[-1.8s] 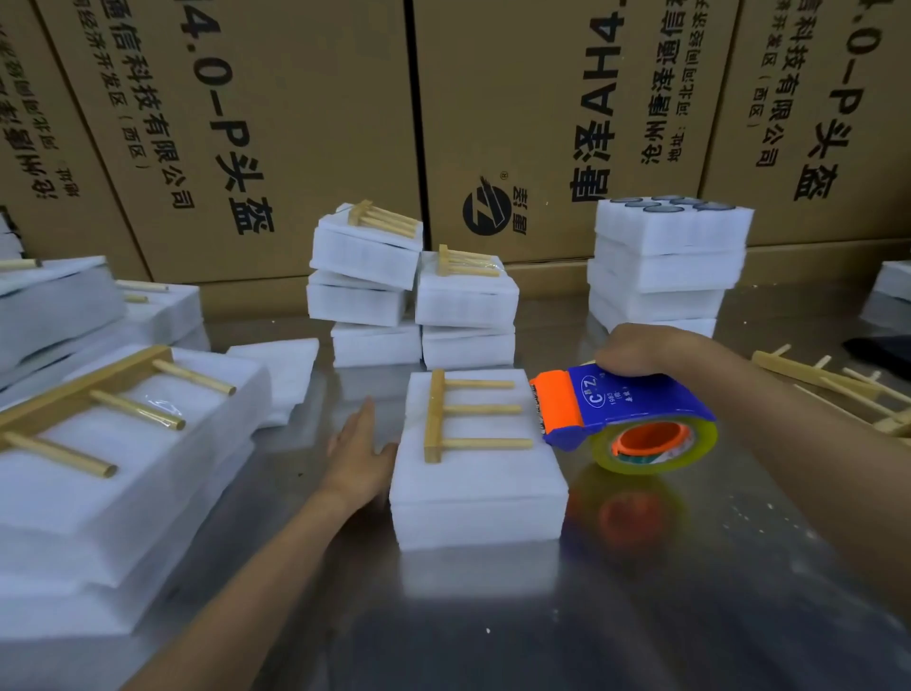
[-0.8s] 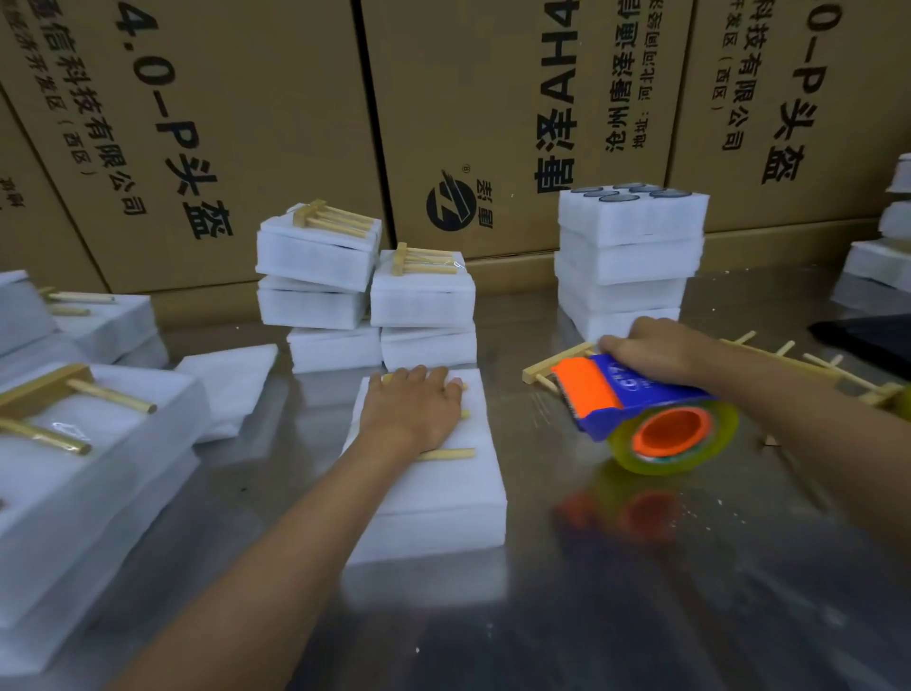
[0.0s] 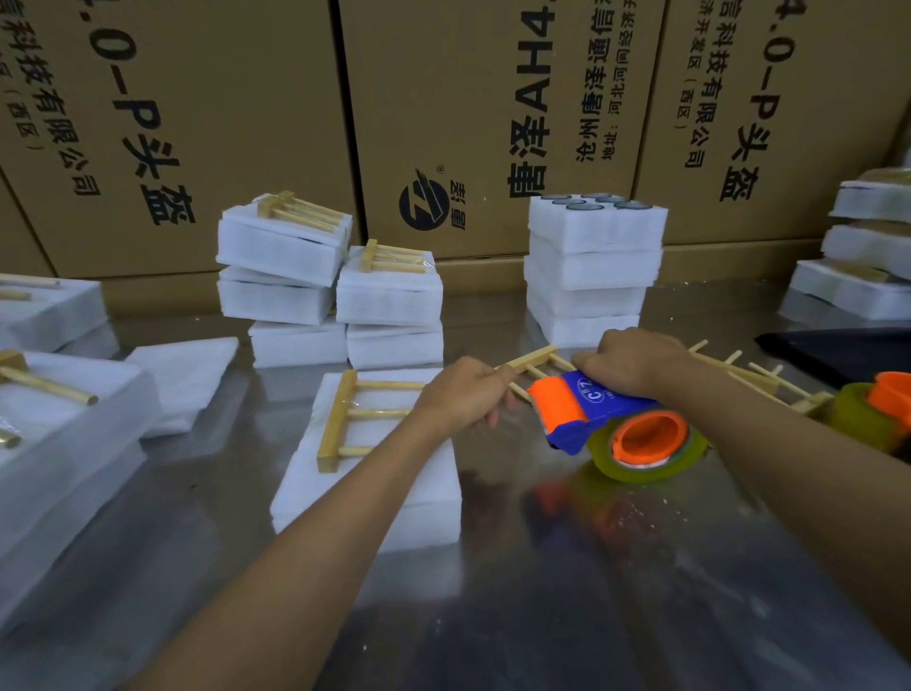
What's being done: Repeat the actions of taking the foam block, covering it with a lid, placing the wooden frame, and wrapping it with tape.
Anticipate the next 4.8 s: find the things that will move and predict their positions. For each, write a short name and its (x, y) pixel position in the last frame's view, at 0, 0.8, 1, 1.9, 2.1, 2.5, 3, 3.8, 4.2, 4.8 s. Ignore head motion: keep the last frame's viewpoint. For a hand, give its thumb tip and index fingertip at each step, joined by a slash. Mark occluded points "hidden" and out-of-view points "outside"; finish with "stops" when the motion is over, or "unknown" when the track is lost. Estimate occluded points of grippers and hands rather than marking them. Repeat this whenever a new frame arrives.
blue and orange tape dispenser: (615, 419) (592, 407) (637, 390) (629, 444) stops
white foam block with lid: (367, 463) (367, 463) (367, 463) (367, 463) (367, 463) (367, 463) (355, 436) (337, 428) (310, 416) (344, 429)
wooden three-peg frame: (362, 417) (362, 417) (362, 417) (362, 417) (362, 417) (362, 417) (321, 394) (292, 391) (261, 374) (316, 391)
left hand: (510, 368)/(512, 410) (506, 379)/(511, 387) (499, 380)/(515, 382) (486, 370)/(511, 375) (486, 377)/(516, 374) (345, 296)/(370, 268) (307, 382)/(345, 387) (294, 386)/(320, 364) (273, 382)/(296, 393) (292, 387)/(329, 376)
right hand: (569, 351)/(599, 365) (576, 340)/(603, 351) (671, 325)/(682, 369) (496, 378)/(514, 335) (494, 393)/(507, 336) (465, 434)/(469, 391) (467, 442)/(456, 418) (436, 401)/(420, 394) (425, 401)/(414, 415) (438, 427)/(449, 402)

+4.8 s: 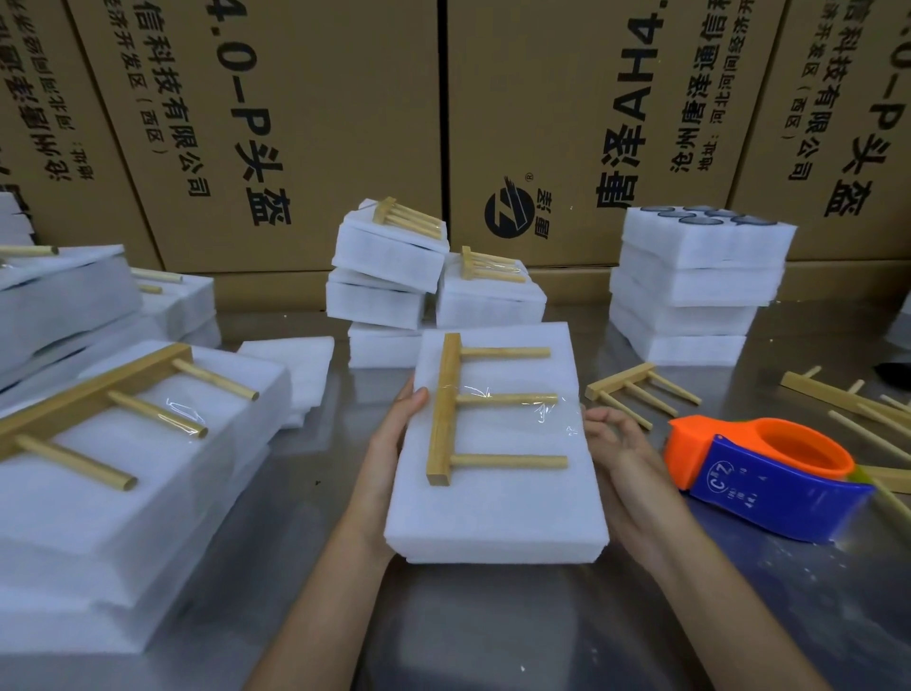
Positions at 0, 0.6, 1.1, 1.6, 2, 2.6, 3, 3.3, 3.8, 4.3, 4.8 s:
white foam block with lid: (498, 442) (487, 426) (504, 392) (620, 216) (578, 316) (590, 339) stops
wooden three-peg frame: (478, 403) (462, 387) (508, 351) (583, 222) (566, 289) (581, 312) stops
white foam block with six cups: (707, 237) (707, 237) (707, 237) (707, 237) (707, 237) (707, 237) (707, 237) (707, 237) (707, 237) (694, 235) (610, 329)
left hand: (434, 394)/(456, 384) (417, 386)/(426, 368) (424, 392)/(448, 386) (423, 402)/(447, 403) (424, 401)/(455, 406) (433, 415)/(457, 411) (469, 437)/(484, 435) (562, 434)/(553, 429) (571, 430)/(551, 419) (571, 429)/(550, 419) (483, 405)/(505, 400)
right hand: (567, 444)/(578, 418) (572, 398)/(519, 409) (568, 417)/(552, 411) (622, 224)/(679, 189) (605, 294)/(627, 301) (644, 301)/(649, 306) (701, 304)/(692, 313) (721, 288)/(707, 292) (721, 269)/(723, 203) (708, 261)/(698, 224) (605, 443)/(589, 382)

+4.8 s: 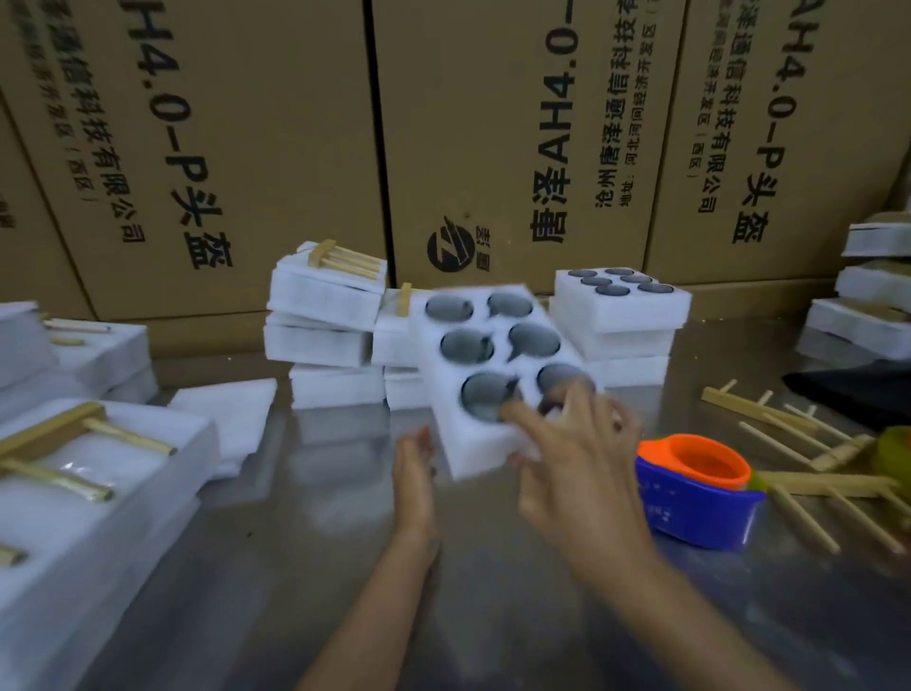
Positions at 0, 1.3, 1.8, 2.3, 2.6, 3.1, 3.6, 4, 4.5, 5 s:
white foam block with six cups: (501, 370) (458, 508) (460, 510) (466, 527) stops
thin white foam lid sheet: (228, 413) (228, 413) (244, 418) (243, 418) (244, 419) (288, 363) (413, 405) (453, 450) (460, 480) (462, 481)
wooden three-peg frame: (577, 423) (577, 423) (577, 423) (577, 423) (577, 423) (577, 423) (577, 423) (577, 423) (577, 423) (561, 432)
left hand: (418, 441)/(442, 435) (294, 456)/(269, 427) (267, 467)/(239, 425) (285, 470)/(282, 448) (293, 465)/(283, 444) (275, 422)/(276, 391) (392, 434)/(340, 388) (405, 450)/(391, 451) (405, 437)/(384, 444) (417, 471)/(417, 431)
right hand: (521, 474)/(502, 416) (500, 482)/(493, 447) (498, 480)/(493, 444) (498, 480)/(495, 444) (497, 480)/(495, 443) (500, 480)/(493, 448) (499, 469)/(492, 450) (514, 421)/(491, 427) (492, 480)/(471, 441) (551, 420)/(560, 414)

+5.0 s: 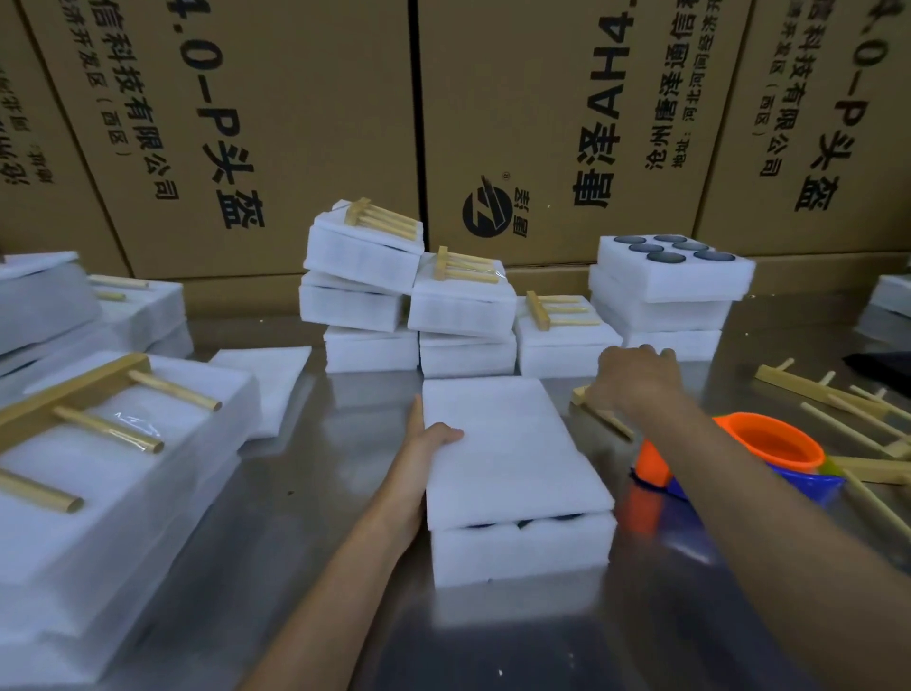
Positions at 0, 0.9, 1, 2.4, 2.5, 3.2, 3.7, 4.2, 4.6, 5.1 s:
blue and orange tape dispenser: (752, 459) (752, 459) (752, 459) (675, 447) (688, 443) (698, 417) (701, 423) (714, 459) (717, 474) (704, 428)
wooden three-peg frame: (605, 405) (470, 418) (474, 424) (500, 433) stops
left hand: (463, 436)/(460, 396) (438, 413)/(471, 399) (437, 397)/(476, 401) (439, 394)/(445, 394) (432, 390)/(428, 370) (660, 397)/(686, 415) (650, 372)/(667, 402) (655, 396)/(658, 411) (616, 403)/(624, 412) (605, 385)/(620, 407)
right hand: (600, 391)/(610, 386) (522, 426)/(500, 430) (516, 444)/(484, 445) (718, 402)/(723, 415) (741, 398)/(725, 413) (765, 373)/(715, 393) (742, 368)/(717, 407) (679, 373)/(665, 404) (690, 496)/(662, 415) (690, 457)/(675, 358)

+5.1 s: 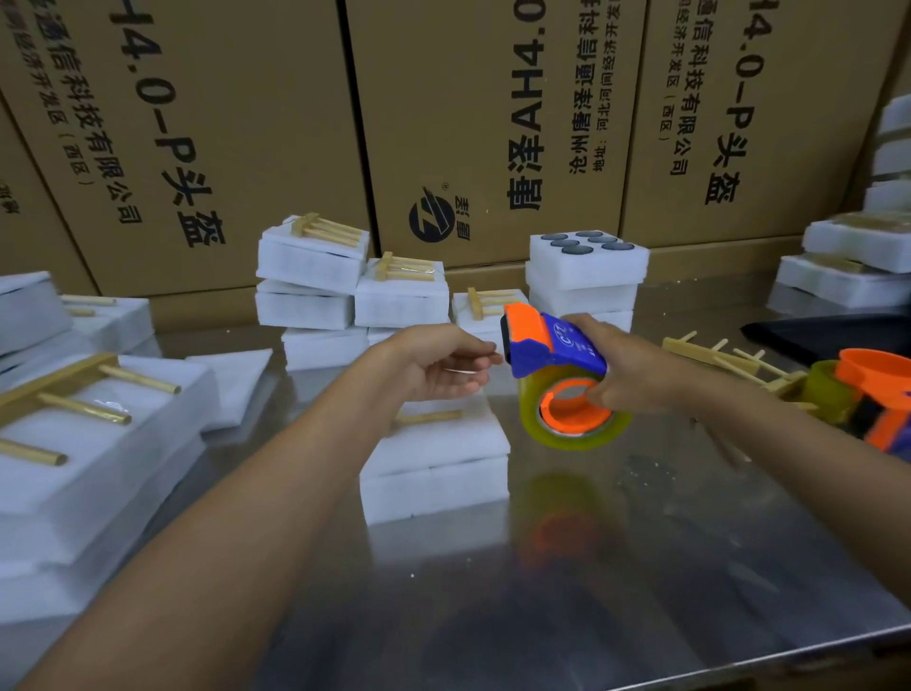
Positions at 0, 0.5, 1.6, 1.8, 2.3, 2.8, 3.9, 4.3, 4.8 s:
blue and orange tape dispenser: (565, 376) (606, 339) (583, 380) (582, 380) (587, 379) (630, 385) (597, 390) (610, 360) (568, 398)
left hand: (495, 351)/(500, 365) (273, 302)/(282, 309) (360, 436)/(354, 442) (359, 436)/(337, 428) (498, 356)/(515, 356) (524, 371)/(496, 402) (532, 383)/(538, 390) (530, 363)/(533, 370) (520, 361)/(532, 362)
right hand: (566, 403)/(555, 327) (621, 359)/(584, 287) (601, 387)/(565, 338) (596, 389)/(564, 338) (611, 392)/(573, 333) (651, 392)/(606, 338) (611, 388)/(595, 343) (618, 374)/(637, 327) (571, 371)/(584, 345)

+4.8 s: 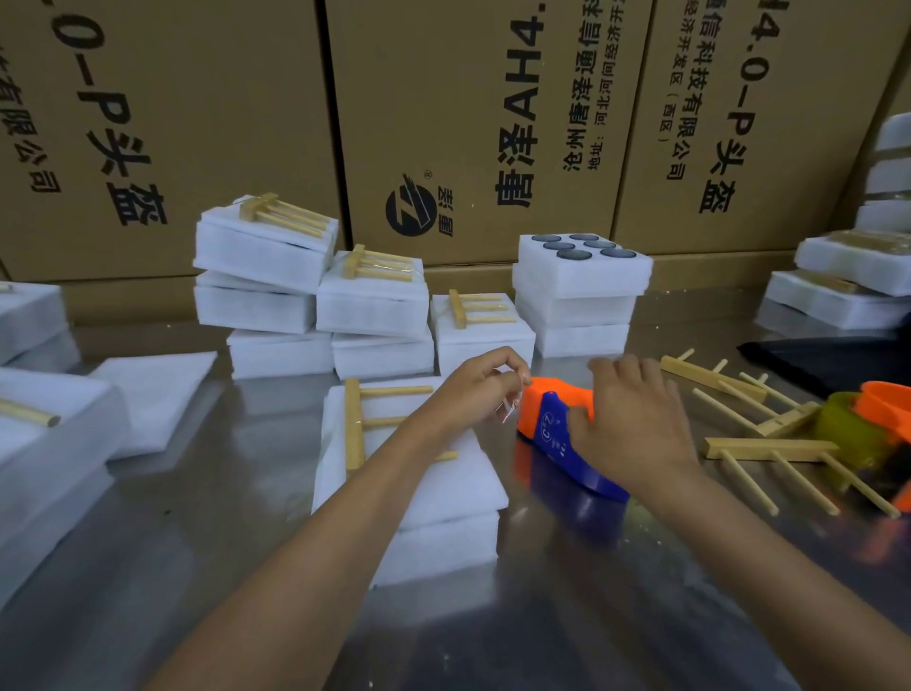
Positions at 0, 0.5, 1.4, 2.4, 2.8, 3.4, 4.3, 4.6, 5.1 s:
blue and orange tape dispenser: (569, 435) (592, 438) stops
white foam block with six cups: (413, 492) (413, 492) (413, 492) (350, 420) (361, 425) (359, 421) (370, 431) (362, 417) (378, 414)
thin white foam lid sheet: (410, 453) (410, 453) (410, 453) (356, 388) (366, 397) (364, 393) (375, 405) (367, 392) (386, 397)
wooden three-peg frame: (376, 425) (376, 425) (376, 425) (341, 351) (336, 362) (329, 358) (344, 368) (334, 361) (357, 369)
left hand: (514, 386)/(527, 389) (505, 385)/(524, 370) (286, 436)/(292, 436) (288, 359)/(312, 358) (300, 385)/(328, 389) (298, 391)/(330, 396) (307, 395)/(338, 401) (300, 394)/(333, 398) (312, 385)/(346, 385)
right hand: (574, 401)/(589, 370) (545, 388)/(550, 365) (509, 413)/(515, 417) (439, 404)/(416, 419) (435, 416)/(435, 404) (432, 414)/(420, 407) (437, 426)/(458, 408) (461, 391)/(427, 413) (416, 400)/(413, 393)

